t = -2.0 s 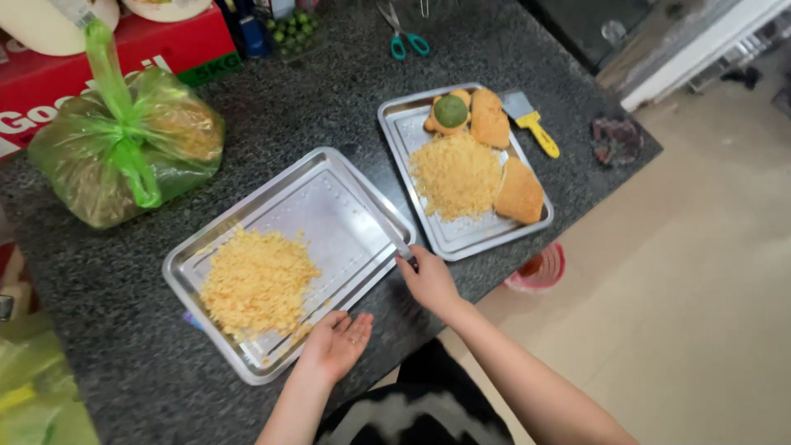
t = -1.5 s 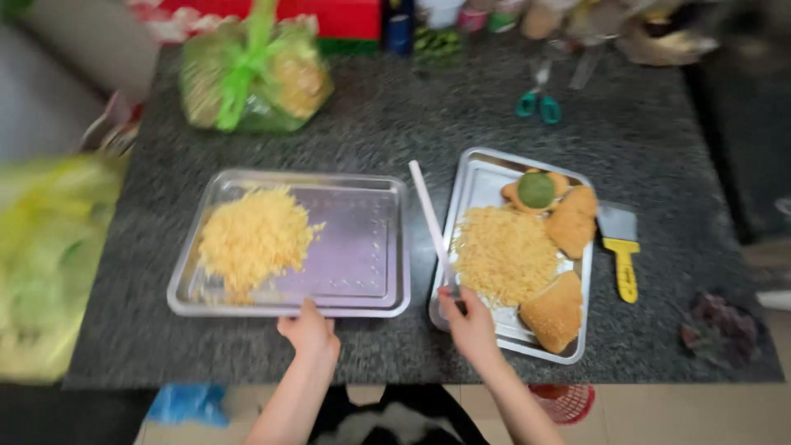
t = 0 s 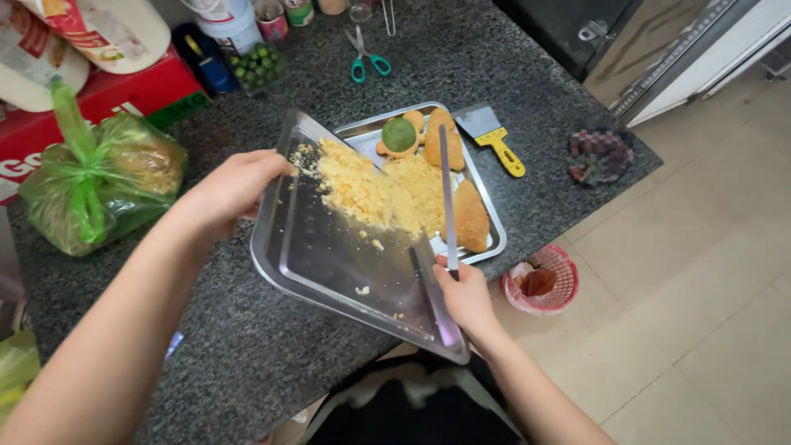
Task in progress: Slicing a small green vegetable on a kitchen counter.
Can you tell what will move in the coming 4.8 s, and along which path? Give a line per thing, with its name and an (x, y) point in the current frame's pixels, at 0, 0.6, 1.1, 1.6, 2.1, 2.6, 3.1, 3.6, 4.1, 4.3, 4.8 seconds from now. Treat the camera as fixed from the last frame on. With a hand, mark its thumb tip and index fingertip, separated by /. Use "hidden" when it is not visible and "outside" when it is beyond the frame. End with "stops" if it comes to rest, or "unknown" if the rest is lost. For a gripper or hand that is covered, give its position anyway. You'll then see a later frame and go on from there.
shallow steel tray: (352, 241) (314, 229) (298, 210) (331, 182) (364, 148) (376, 130) (222, 191) (199, 237) (229, 189) (233, 176) (238, 168)
steel tray with sesame buns: (423, 189) (423, 189) (423, 189) (423, 189) (423, 189) (423, 189) (423, 189) (423, 189) (420, 194) (426, 187) (419, 172)
long serrated knife: (449, 216) (427, 218) (415, 226) (403, 234) (413, 246) (413, 244) (453, 244) (403, 256) (449, 245) (475, 236) (471, 204)
pile of yellow bread crumbs: (356, 185) (385, 188) (379, 180) (405, 178) hidden hidden hidden hidden hidden hidden hidden
left hand: (288, 168)/(291, 161) (294, 281)/(302, 275) (278, 255)/(247, 222) (304, 234)/(279, 178) (340, 225)/(324, 160) (356, 225)/(343, 166) (178, 251)/(148, 226) (159, 323)/(153, 313) (193, 257)/(186, 248) (207, 237)/(204, 232) (221, 204)/(180, 216)
right hand: (436, 271)/(434, 267) (411, 276)/(413, 263) (417, 284)/(411, 266) (427, 275)/(410, 264) (432, 274)/(417, 279) (427, 275)/(417, 268) (461, 267)/(449, 256) (411, 296)/(403, 291) (429, 267)/(429, 260) (458, 256)/(456, 249) (465, 246)/(460, 236)

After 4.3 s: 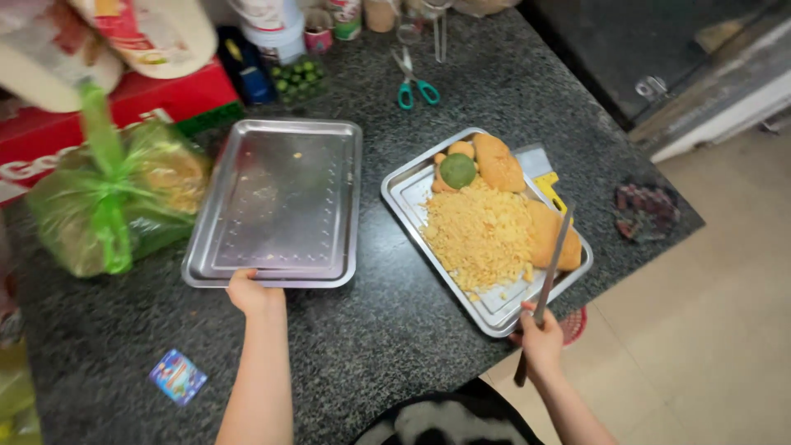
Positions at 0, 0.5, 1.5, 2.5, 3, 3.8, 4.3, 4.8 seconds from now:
long serrated knife: (545, 294) (543, 259) (576, 227) (435, 267) (353, 347) (360, 346) (356, 343) (351, 345)
turtle-shaped bun with green shell: (456, 169) (456, 169) (462, 153) (327, 325) (316, 352) (312, 350) stops
left hand: (249, 273)/(246, 267) (268, 239)/(225, 252) (489, 168)/(454, 146) (355, 347)/(309, 320) (333, 351)/(303, 337) (324, 349)/(305, 338) stops
right hand: (525, 315)/(522, 306) (535, 305)/(530, 294) (576, 273)/(568, 267) (472, 303)/(459, 279) (407, 373)/(394, 358) (424, 368)/(397, 356) (423, 364)/(396, 353) (414, 365)/(385, 353)

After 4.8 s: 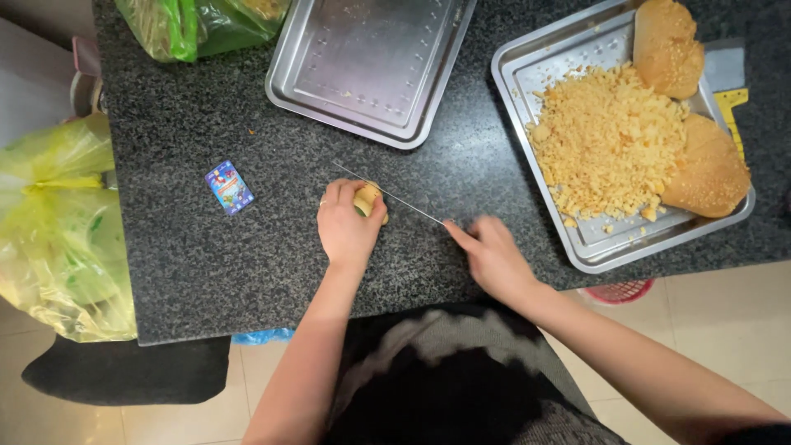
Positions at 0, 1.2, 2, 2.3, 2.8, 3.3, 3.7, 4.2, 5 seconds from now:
long serrated knife: (410, 206) (396, 198) (402, 206) (409, 214) (381, 196) (375, 190) (394, 204) (430, 219) (389, 194)
right hand: (470, 246)/(444, 225) (452, 236)/(427, 219) (454, 253)/(435, 229) (466, 259)/(443, 234) (434, 234)/(410, 213) (425, 229)/(401, 209) (444, 244)/(420, 223) (488, 259)/(465, 238) (433, 227)/(420, 209)

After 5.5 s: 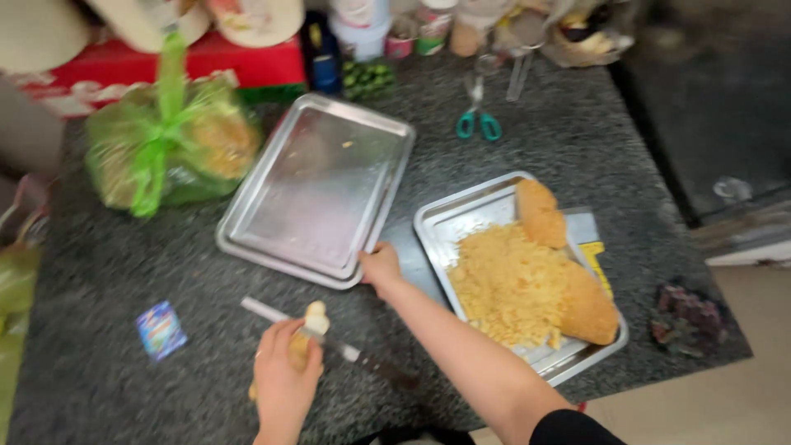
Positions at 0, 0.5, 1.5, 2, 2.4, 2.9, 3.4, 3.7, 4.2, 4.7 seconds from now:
shallow steel tray: (318, 189) (506, 157) (593, 109) (575, 113) stops
long serrated knife: (334, 345) (334, 345) (334, 345) (334, 345) (334, 345) (334, 345) (334, 345) (334, 345) (334, 322) (345, 312)
turtle-shaped bun with green shell: (297, 354) (282, 362) (282, 362) (282, 362) (282, 362) (282, 362) (282, 362) (282, 362) (305, 342) (308, 331)
dark checkered cloth: (687, 320) (687, 320) (687, 320) (687, 320) (771, 290) (632, 262) (722, 275) (699, 307) (664, 314) (664, 314)
left hand: (314, 348)/(302, 324) (376, 316)/(370, 296) (426, 299)/(420, 279) (458, 262)/(480, 262) (509, 253)/(544, 250) (627, 290)/(614, 279) (576, 328)/(570, 327) (376, 350)/(376, 325) (321, 380)/(271, 344) (315, 364)/(275, 330)
right hand: (361, 254)/(363, 253) (504, 251)/(506, 247) (550, 161)/(549, 148) (683, 263)/(711, 249) (784, 290)/(781, 284) (608, 265)/(629, 256) outside/(753, 242) (714, 281)/(750, 265) (369, 355)/(374, 329) (379, 347)/(368, 332)

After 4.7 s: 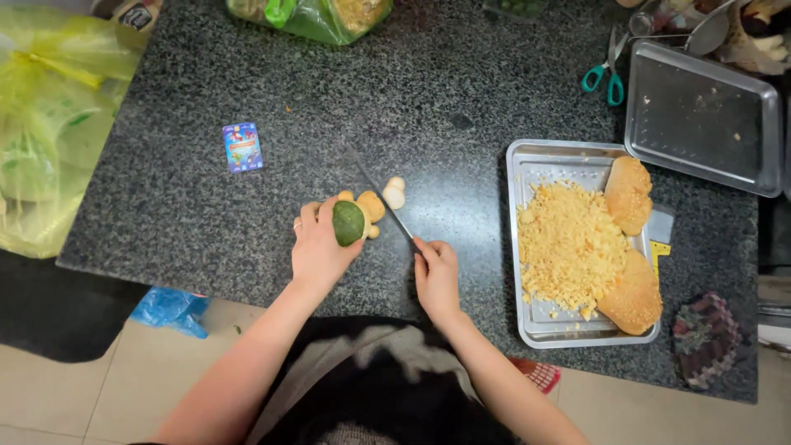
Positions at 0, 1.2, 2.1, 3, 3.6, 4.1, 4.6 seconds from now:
long serrated knife: (394, 216) (425, 229) (422, 236) (419, 238) (410, 219) (394, 182) (400, 208)
turtle-shaped bun with green shell: (353, 219) (394, 200) (384, 202) stops
left hand: (359, 247)/(334, 201) (417, 202)/(414, 185) (412, 203)/(411, 188) stops
right hand: (418, 258)/(413, 241) (453, 283)/(449, 258) (460, 288)/(454, 262) (456, 291)/(451, 262) (441, 272)/(436, 246) (423, 234)/(419, 209) (428, 258)/(425, 232)

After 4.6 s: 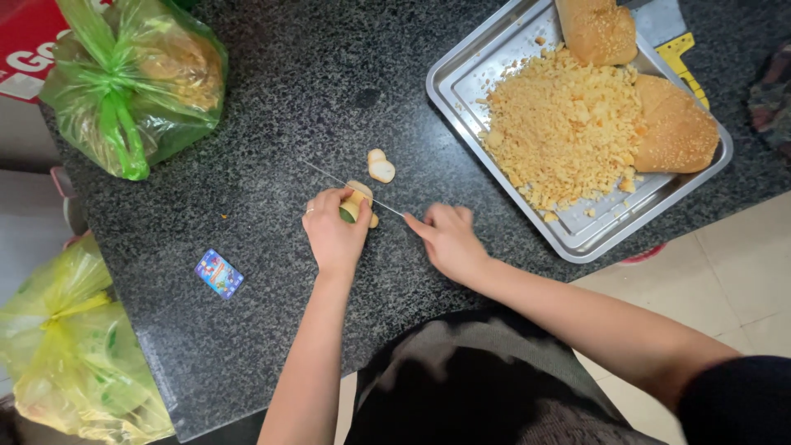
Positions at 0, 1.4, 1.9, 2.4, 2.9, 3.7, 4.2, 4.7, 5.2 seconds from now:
long serrated knife: (374, 200) (410, 218) (393, 211) (398, 213) (352, 189) (362, 196) (355, 190) (401, 215) (360, 194)
right hand: (425, 235)/(402, 217) (463, 253)/(442, 232) (447, 252)/(427, 231) (454, 254)/(432, 231) (408, 222)/(380, 204) (414, 231)/(392, 214) (407, 229)/(385, 210) (457, 253)/(433, 233) (411, 230)/(391, 210)

